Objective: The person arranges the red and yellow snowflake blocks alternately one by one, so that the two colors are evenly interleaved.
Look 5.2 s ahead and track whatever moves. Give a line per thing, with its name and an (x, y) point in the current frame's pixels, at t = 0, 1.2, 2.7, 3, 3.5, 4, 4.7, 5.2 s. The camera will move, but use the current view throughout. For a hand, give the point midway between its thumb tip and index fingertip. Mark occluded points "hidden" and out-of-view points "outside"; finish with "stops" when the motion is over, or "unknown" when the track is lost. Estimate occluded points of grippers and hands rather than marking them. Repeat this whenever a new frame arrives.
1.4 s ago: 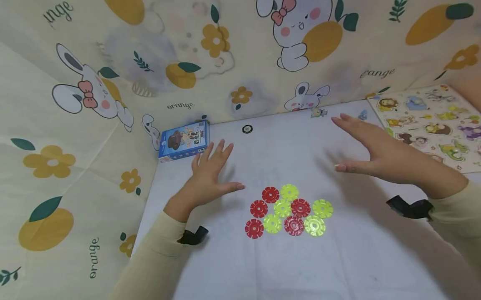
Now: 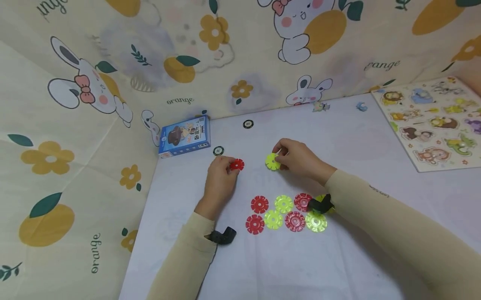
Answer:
yellow snowflake block: (274, 162) (250, 160) stops
red snowflake block: (303, 202) (303, 202) (303, 202) (303, 202) (300, 192) (275, 159) (264, 158) (265, 159)
left hand: (241, 165) (248, 173) (259, 177) unknown
right hand: (279, 157) (258, 175) (288, 166) (308, 199) (300, 187) (281, 158) (269, 174) (269, 164)

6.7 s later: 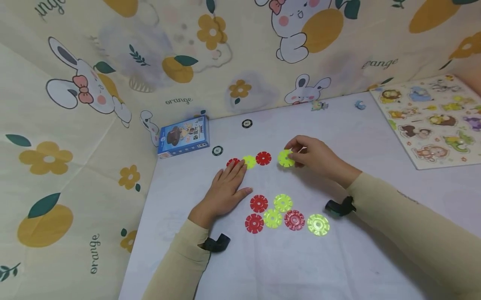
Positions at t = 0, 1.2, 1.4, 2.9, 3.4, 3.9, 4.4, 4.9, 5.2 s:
red snowflake block: (295, 220) (295, 220) (295, 220) (294, 223) (304, 163) (297, 152) stops
right hand: (292, 154) (282, 169) (281, 170) (302, 222) (311, 157) (304, 147) (297, 165) (296, 167) unknown

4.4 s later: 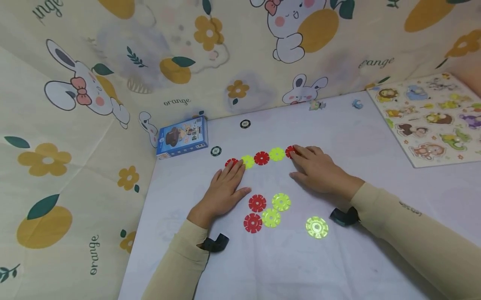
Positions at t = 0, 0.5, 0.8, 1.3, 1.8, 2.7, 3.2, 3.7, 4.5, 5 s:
yellow snowflake block: (317, 227) (317, 227) (317, 227) (317, 227) (317, 227) (308, 156) (311, 148) stops

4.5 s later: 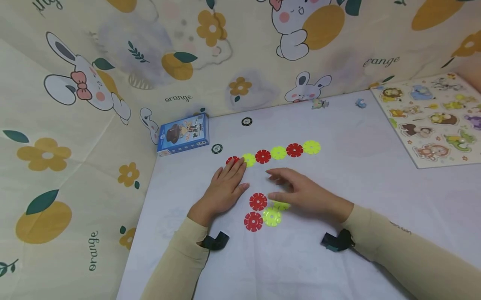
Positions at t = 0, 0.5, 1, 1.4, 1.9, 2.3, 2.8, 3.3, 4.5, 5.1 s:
red snowflake block: (258, 202) (260, 200) (305, 164) (336, 147) (332, 145) stops
yellow snowflake block: (281, 204) (281, 204) (281, 204) (281, 204) (281, 204) (281, 204) (281, 204) (281, 204) (284, 202) (330, 152)
right hand: (273, 186) (265, 196) (311, 157) (345, 140) (335, 153) (332, 157) (330, 159) (329, 158) (287, 203) (335, 148)

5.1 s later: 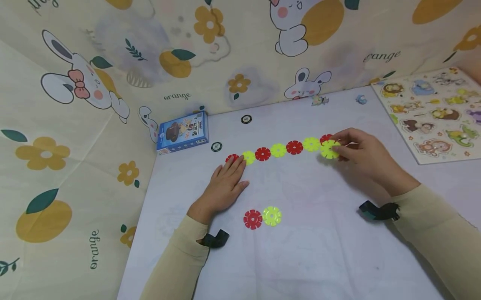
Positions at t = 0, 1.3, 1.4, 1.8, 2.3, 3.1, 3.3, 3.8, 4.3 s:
yellow snowflake block: (330, 149) (347, 137) stops
red snowflake block: (253, 219) (253, 219) (253, 219) (253, 219) (253, 219) (286, 190) (319, 164) (368, 135) (366, 135)
right hand: (335, 145) (344, 149) (344, 145) (337, 132) (264, 205) (286, 187) (323, 159) (378, 132) (363, 146)

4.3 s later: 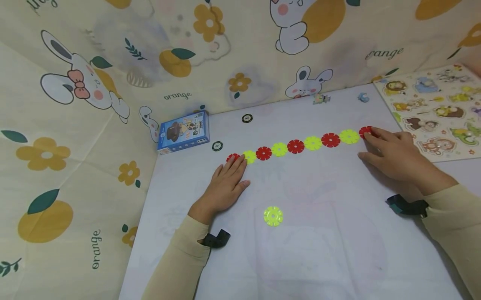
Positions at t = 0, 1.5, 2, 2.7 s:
yellow snowflake block: (274, 216) (276, 223) (345, 161) hidden
right hand: (366, 145) (282, 219) (353, 154) unknown

